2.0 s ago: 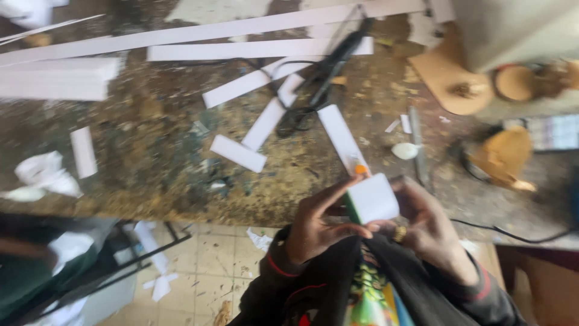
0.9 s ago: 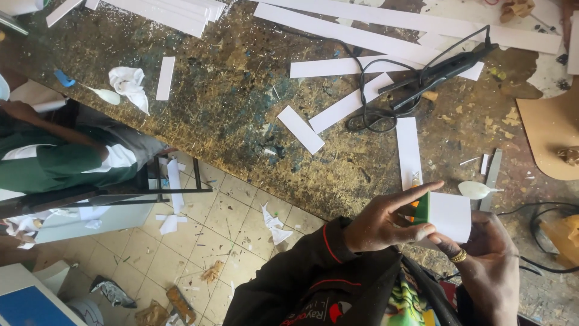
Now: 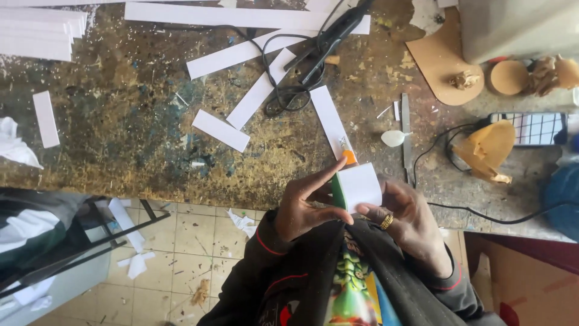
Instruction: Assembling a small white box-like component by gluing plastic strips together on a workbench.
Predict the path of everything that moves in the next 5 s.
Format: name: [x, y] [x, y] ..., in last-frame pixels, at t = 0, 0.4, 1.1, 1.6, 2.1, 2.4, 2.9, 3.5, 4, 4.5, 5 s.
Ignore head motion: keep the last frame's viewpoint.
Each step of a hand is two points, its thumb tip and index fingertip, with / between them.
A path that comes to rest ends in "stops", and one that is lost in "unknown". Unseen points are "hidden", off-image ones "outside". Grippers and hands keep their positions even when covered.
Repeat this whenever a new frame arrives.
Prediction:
white curved plastic box with green face: [356, 188] [355, 192] [357, 196] [356, 192] [329, 183] [325, 170] [351, 173] [335, 192] [339, 191] [322, 190] [319, 194]
small white glue bottle with nozzle: [393, 138] [393, 138] [393, 138] [393, 138] [393, 138] [393, 138] [393, 138] [393, 138] [398, 134] [463, 215] [393, 249]
left hand: [349, 223]/[341, 159] [346, 215]/[334, 159] [343, 196]/[339, 160] [341, 200]/[340, 158] [303, 188]/[334, 153] [296, 173]/[313, 150] [340, 200]/[338, 152] [322, 201]/[311, 196] [299, 224]/[329, 177] [303, 185]/[308, 176] [300, 194]/[306, 181]
right hand: [354, 208]/[362, 204] [350, 203]/[362, 203] [350, 195]/[360, 197] [362, 196]/[368, 196] [385, 181]/[381, 186] [389, 189]/[374, 187] [370, 194]/[380, 177] [407, 146]/[428, 127] [386, 137]/[399, 140] [455, 225]/[476, 199] [378, 250]/[384, 229]

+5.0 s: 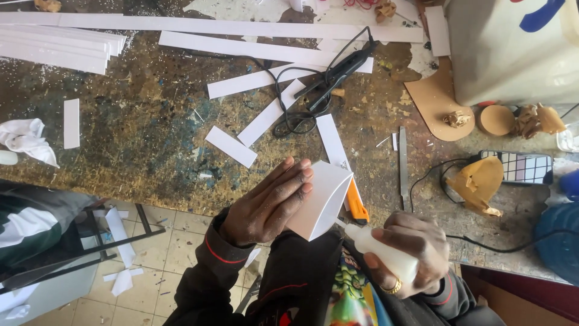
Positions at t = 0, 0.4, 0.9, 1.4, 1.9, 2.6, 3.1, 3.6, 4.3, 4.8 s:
white curved plastic box with green face: [320, 198] [324, 201] [325, 202] [329, 207] [330, 208] [320, 200] [297, 189] [259, 166] [302, 174] [303, 184]
small white glue bottle with nozzle: [385, 254] [376, 257] [372, 263] [370, 260] [370, 259] [412, 252] [409, 167] [394, 166] stops
left hand: [304, 199]/[310, 185] [308, 200]/[315, 187] [309, 202]/[316, 185] [317, 206]/[323, 190] [320, 207]/[325, 191] [306, 206]/[313, 185] [281, 218]/[288, 175] [273, 194]/[250, 149] [290, 193]/[297, 159] [295, 212]/[309, 193]
right hand: [371, 255]/[378, 236] [362, 259]/[368, 241] [361, 262]/[365, 246] [354, 261]/[354, 246] [356, 261]/[353, 247] [404, 260]/[412, 239] [406, 169]/[418, 164] [389, 168]/[402, 162] [352, 193]/[351, 177] [305, 214]/[327, 172]

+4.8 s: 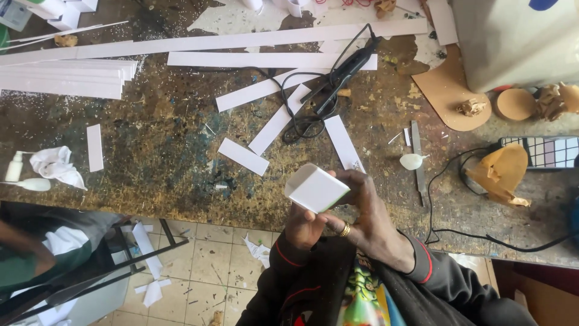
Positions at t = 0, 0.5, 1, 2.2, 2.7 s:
white curved plastic box with green face: [317, 188] [341, 196] [353, 203] [365, 197] [361, 191]
left hand: [311, 217]/[324, 196] [340, 224]/[337, 163] [350, 228]/[345, 182] [342, 214]/[342, 203] [339, 201]/[343, 198]
right hand: [321, 218]/[339, 174] [350, 224]/[356, 178] [359, 230]/[364, 183] [364, 222]/[378, 179] [359, 215]/[376, 176]

